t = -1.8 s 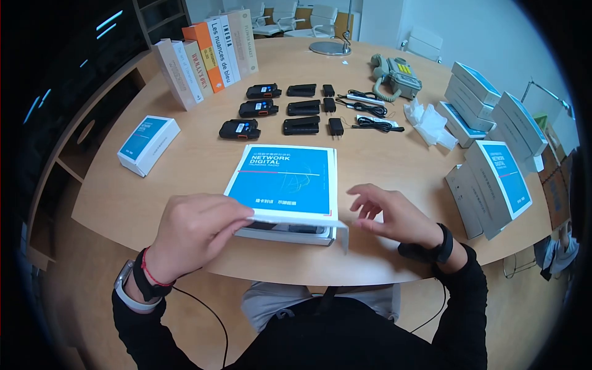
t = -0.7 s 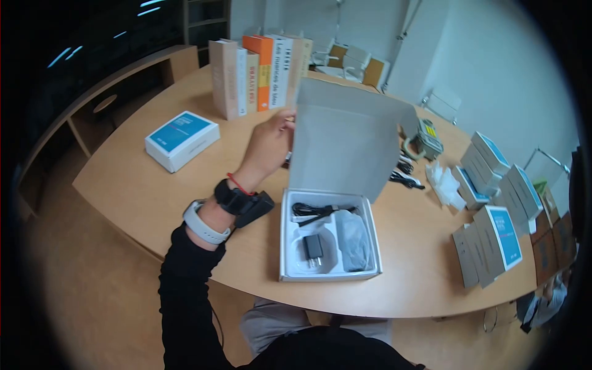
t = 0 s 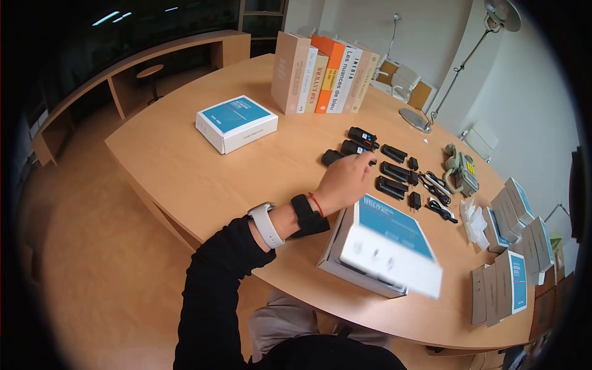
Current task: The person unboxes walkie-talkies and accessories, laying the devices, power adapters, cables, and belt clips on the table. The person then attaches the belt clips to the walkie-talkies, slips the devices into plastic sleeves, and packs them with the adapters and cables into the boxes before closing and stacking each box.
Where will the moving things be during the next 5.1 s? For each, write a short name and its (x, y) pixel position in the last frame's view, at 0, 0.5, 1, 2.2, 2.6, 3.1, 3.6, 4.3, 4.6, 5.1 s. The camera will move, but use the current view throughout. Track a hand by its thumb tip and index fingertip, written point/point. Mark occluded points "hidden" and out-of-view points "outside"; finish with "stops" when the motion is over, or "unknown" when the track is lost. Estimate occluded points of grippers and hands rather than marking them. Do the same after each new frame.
left hand: (364, 170)/(372, 159) (365, 196)/(371, 186) (363, 197)/(367, 188) (364, 198)/(364, 189) stops

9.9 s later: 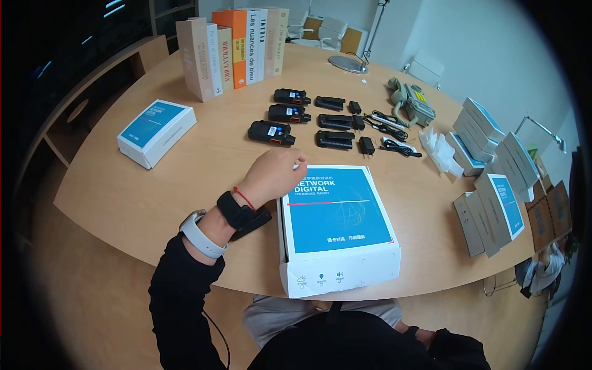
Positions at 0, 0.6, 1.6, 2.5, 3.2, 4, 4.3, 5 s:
left hand: (303, 165)/(301, 164) (304, 165)/(300, 163) (303, 165)/(300, 164) (304, 164)/(299, 163) (301, 166)/(299, 166) (283, 177)/(289, 167) (264, 270)/(279, 236) unknown

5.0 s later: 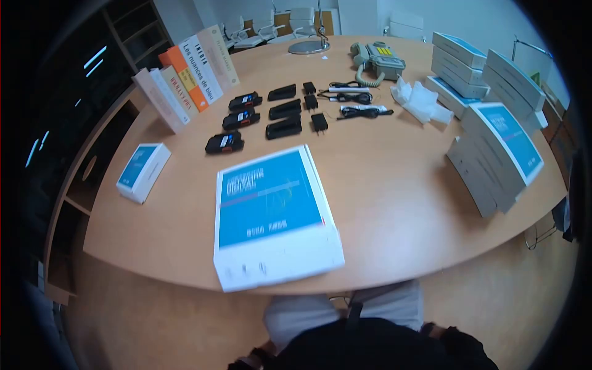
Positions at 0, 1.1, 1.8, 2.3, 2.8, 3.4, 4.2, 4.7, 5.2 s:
white and blue cardboard radio box: (274, 215) (274, 215) (274, 215) (274, 215) (274, 215) (274, 212) (268, 173) (265, 188) (260, 190)
black walkie-talkie with belt clip: hidden hidden hidden hidden hidden hidden (283, 210) (284, 229) (285, 227)
translucent plastic sleeve: hidden hidden hidden hidden hidden hidden (283, 208) (282, 228) (282, 226)
right hand: (410, 316)/(407, 305) (416, 342)/(415, 335) (410, 345)/(408, 343) (393, 342)/(391, 342) (397, 330)/(396, 330) (356, 159)/(348, 166) (288, 209)/(280, 181) (298, 253)/(260, 203) (302, 247)/(261, 204)

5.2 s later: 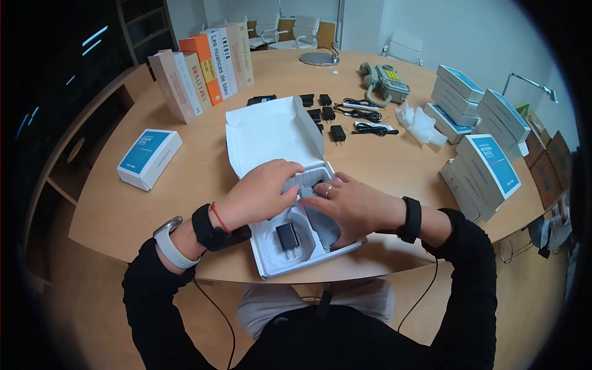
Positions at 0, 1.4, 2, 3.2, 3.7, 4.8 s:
black walkie-talkie with belt clip: (322, 222) (288, 189) (287, 206) (290, 184) (265, 196) (283, 192)
translucent plastic sleeve: (321, 220) (372, 115) (427, 113) (421, 130) stops
left hand: (296, 192)/(300, 172) (272, 162)/(287, 171) (282, 178)/(287, 172) (295, 152)/(294, 161) (272, 163)/(269, 173) (291, 159)/(284, 171)
right hand: (335, 240)/(305, 200) (417, 72)/(411, 87) (440, 82)/(437, 82) (290, 188)/(294, 153) (303, 209)/(289, 213) (308, 190)/(307, 175)

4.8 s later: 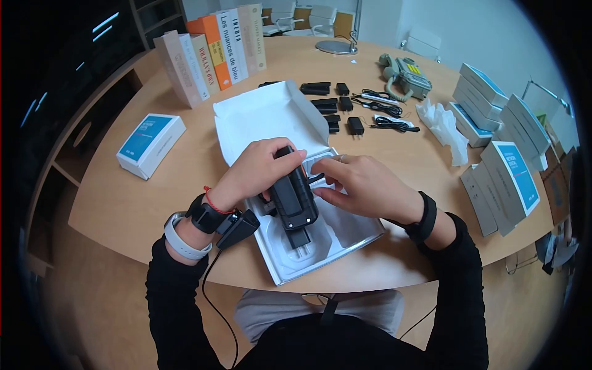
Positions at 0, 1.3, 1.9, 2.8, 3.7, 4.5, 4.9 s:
black walkie-talkie with belt clip: (291, 191) (311, 177) (314, 160) (313, 172) (316, 164) (316, 159) (319, 157)
left hand: (303, 153)/(295, 166) (303, 152)/(301, 155) (295, 144)/(294, 121) (315, 156)/(310, 133) (305, 196)/(312, 135) (293, 188)/(316, 139) (293, 184)/(318, 139)
right hand: (321, 191)/(321, 173) (335, 204)/(310, 152) (329, 190)/(319, 137) (314, 179)/(312, 153) (331, 149)/(306, 159) (333, 148)/(321, 156) (332, 152)/(323, 164)

